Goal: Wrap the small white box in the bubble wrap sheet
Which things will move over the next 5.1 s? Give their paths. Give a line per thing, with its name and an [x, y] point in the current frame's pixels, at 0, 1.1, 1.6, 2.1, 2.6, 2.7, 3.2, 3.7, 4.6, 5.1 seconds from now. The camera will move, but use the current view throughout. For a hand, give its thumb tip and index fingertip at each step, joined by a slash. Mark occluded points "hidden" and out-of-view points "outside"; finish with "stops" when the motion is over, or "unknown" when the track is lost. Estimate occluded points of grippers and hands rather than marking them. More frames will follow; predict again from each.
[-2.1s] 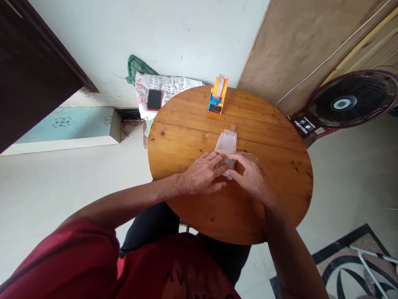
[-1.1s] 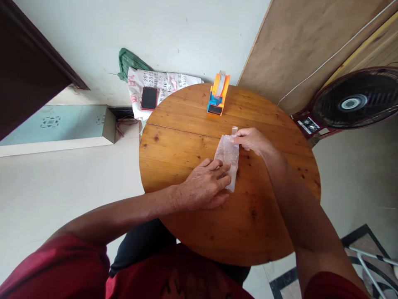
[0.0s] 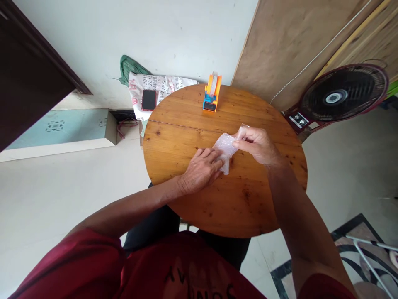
bubble wrap sheet: [225, 149] [220, 163] [218, 165] [219, 165] [220, 166] [220, 168] [219, 169] [222, 163] [217, 152] [221, 151]
left hand: [221, 170]/[223, 163] [220, 167]/[215, 158] [219, 166]/[218, 160] [220, 167]/[217, 163] [209, 173]/[216, 167] [210, 174]/[216, 168] [211, 172]/[216, 168] [218, 164]/[218, 158] [224, 139]/[222, 144] [227, 151]/[228, 143]
right hand: [232, 143]/[240, 146] [224, 168]/[229, 170] [219, 175]/[219, 179] [221, 176]/[219, 179] [225, 186]/[218, 177] [228, 185]/[223, 174] [226, 180]/[219, 165] [224, 174]/[225, 156] [222, 157]/[224, 140] [227, 153]/[232, 138]

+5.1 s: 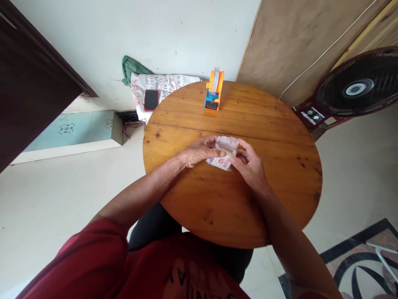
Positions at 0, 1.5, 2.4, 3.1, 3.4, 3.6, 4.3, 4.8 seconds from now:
bubble wrap sheet: [223, 154] [222, 163] [225, 156] [222, 156] [222, 156] [221, 158] [228, 160] [229, 160]
small white box with red logo: [221, 161] [225, 163] [227, 155] [224, 155] [225, 155] [225, 157] [229, 159] [230, 159]
left hand: [229, 155]/[231, 145] [233, 152]/[229, 154] [229, 144]/[229, 144] [228, 142]/[226, 149] [225, 143]/[225, 144] [223, 146]/[225, 144] [227, 169]/[234, 144] [228, 170]/[234, 155]
right hand: [230, 157]/[235, 140] [233, 158]/[227, 157] [226, 167]/[238, 140] [224, 163]/[232, 142] [225, 163]/[231, 141] [228, 163]/[230, 144] [233, 153]/[230, 155] [238, 153]/[232, 155]

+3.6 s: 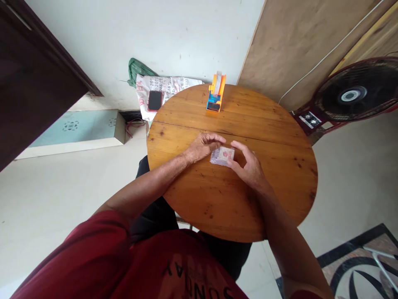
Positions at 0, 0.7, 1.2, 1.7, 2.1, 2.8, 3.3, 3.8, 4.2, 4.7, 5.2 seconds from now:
left hand: [224, 144]/[225, 143] [227, 166]/[234, 143] [228, 167]/[234, 153] [228, 166]/[233, 154] [230, 167]/[236, 153] [227, 167]/[234, 156] [219, 147]/[221, 140] [226, 157]/[228, 149] [227, 160]/[229, 152] [229, 162]/[231, 152] [228, 162]/[232, 153]
right hand: [228, 161]/[231, 143] [233, 151]/[230, 153] [238, 152]/[232, 153] [234, 155]/[230, 157] [237, 158]/[232, 157] [231, 163]/[233, 143] [232, 168]/[235, 143] [230, 167]/[231, 144] [233, 160]/[233, 153] [236, 152]/[232, 155] [235, 155]/[229, 158]

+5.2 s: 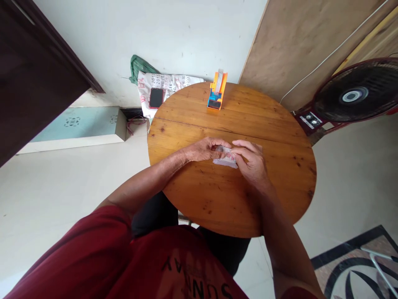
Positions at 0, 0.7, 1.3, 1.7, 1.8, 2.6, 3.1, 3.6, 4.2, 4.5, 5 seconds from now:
left hand: [228, 158]/[232, 150] [226, 157]/[231, 149] [226, 160]/[232, 146] [226, 161]/[230, 149] [225, 160]/[229, 150] [225, 160]/[229, 144] [229, 152]/[228, 147] [229, 153]/[227, 145] [221, 142]/[220, 141] [225, 150]/[225, 146] [226, 148]/[224, 141]
right hand: [234, 152]/[229, 155] [232, 162]/[235, 141] [227, 161]/[230, 141] [230, 162]/[233, 139] [230, 161]/[233, 138] [230, 162]/[235, 138] [230, 160]/[233, 138] [228, 160]/[231, 140] [234, 155]/[234, 150] [232, 152]/[232, 151] [236, 150]/[233, 153]

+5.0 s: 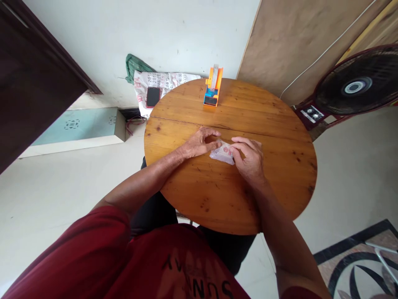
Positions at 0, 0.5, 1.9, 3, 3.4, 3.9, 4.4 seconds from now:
bubble wrap sheet: [223, 153] [226, 155] [225, 157] [219, 156] [222, 162] [224, 159] [225, 155]
small white box with red logo: [225, 153] [228, 158] [220, 165] [214, 173] [218, 173] [219, 172] [218, 168]
left hand: [222, 145]/[220, 138] [225, 163]/[232, 139] [226, 148]/[224, 152] [222, 136]/[215, 141] [224, 146]/[221, 146] [221, 144]/[217, 142] [219, 139]/[215, 137]
right hand: [232, 147]/[229, 150] [238, 146]/[235, 149] [254, 139]/[248, 140] [231, 150]/[229, 152] [222, 153]/[224, 147] [235, 145]/[231, 151] [241, 140]/[238, 147]

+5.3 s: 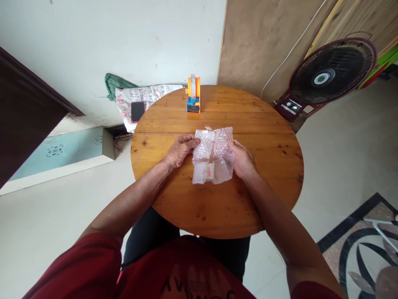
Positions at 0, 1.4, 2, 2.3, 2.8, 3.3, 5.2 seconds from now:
bubble wrap sheet: [213, 155] [212, 157] [212, 147] [212, 147] [215, 148] [209, 156] [200, 160]
small white box with red logo: [208, 171] [208, 171] [210, 162] stops
left hand: [203, 142]/[200, 143] [212, 155]/[201, 148] [191, 135]/[187, 134] [185, 133]/[182, 126] [206, 161]/[206, 149] [206, 207]/[205, 203] [224, 186]/[230, 177]
right hand: [228, 141]/[229, 146] [224, 143]/[220, 145] [236, 137]/[234, 139] [237, 139]/[236, 139] [236, 140]/[236, 139] [237, 140]/[235, 139] [206, 180]/[199, 163]

